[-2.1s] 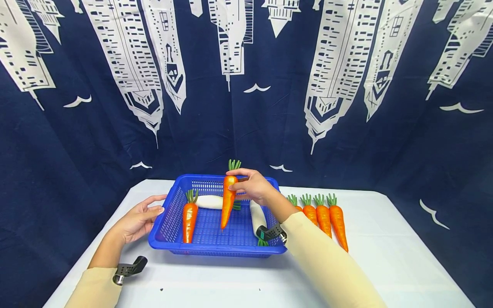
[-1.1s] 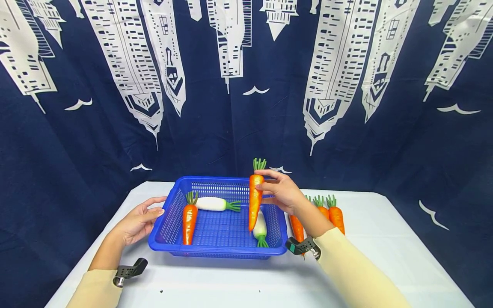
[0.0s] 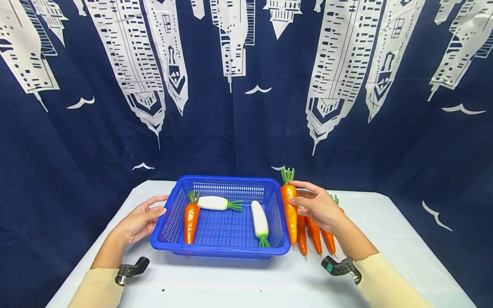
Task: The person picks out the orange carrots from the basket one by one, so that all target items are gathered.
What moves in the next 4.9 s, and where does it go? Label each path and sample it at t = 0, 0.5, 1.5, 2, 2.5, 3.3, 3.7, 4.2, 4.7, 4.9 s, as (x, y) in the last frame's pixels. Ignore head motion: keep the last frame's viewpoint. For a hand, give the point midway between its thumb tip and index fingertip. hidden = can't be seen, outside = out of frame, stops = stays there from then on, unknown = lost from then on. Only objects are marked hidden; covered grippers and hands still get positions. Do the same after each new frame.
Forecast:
orange carrot: (290, 210) (306, 215) (335, 220) (348, 221) (352, 225) (351, 227) (350, 227) (350, 229) (356, 233) (356, 233)
right hand: (294, 190) (313, 196) (348, 205) (359, 207) (361, 213) (356, 215) (357, 214) (358, 213) (353, 203) (345, 202)

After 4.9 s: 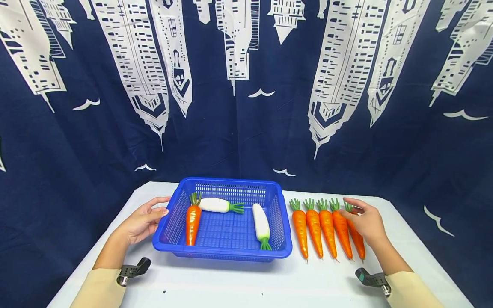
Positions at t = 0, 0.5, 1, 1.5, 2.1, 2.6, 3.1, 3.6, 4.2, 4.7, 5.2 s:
right hand: (346, 205) (326, 204) (300, 206) (280, 208) (258, 208) (239, 207) (219, 209) (208, 203) (203, 202) (200, 201) (199, 207)

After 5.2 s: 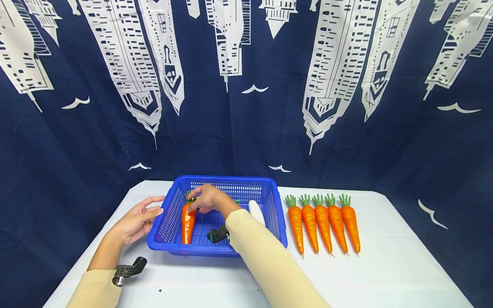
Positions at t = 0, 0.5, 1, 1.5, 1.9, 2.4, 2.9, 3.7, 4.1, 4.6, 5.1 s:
orange carrot with dark leaves: (188, 222) (188, 222) (188, 222) (190, 221) (194, 218) (202, 212) (210, 208) (223, 207) (233, 209) (245, 212) (251, 218)
right hand: (194, 205) (190, 210) (190, 212) (190, 211) (194, 206) (201, 198) (208, 192) (224, 191) (234, 192) (246, 193) (253, 199)

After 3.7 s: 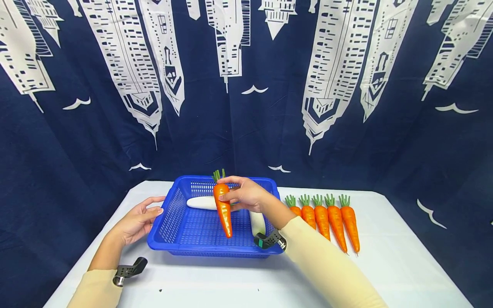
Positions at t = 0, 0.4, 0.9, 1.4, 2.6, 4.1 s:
orange carrot with dark leaves: (223, 207) (233, 209) (245, 212) (251, 218) (275, 221) (309, 228)
right hand: (224, 191) (234, 192) (246, 193) (253, 199) (277, 201) (314, 208)

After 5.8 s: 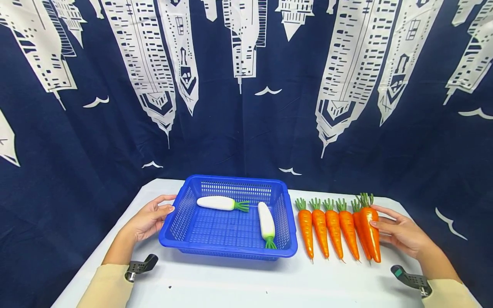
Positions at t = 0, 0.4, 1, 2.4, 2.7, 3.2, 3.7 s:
orange carrot with dark leaves: (371, 231) (380, 232) stops
right hand: (376, 214) (384, 215) (383, 221) stops

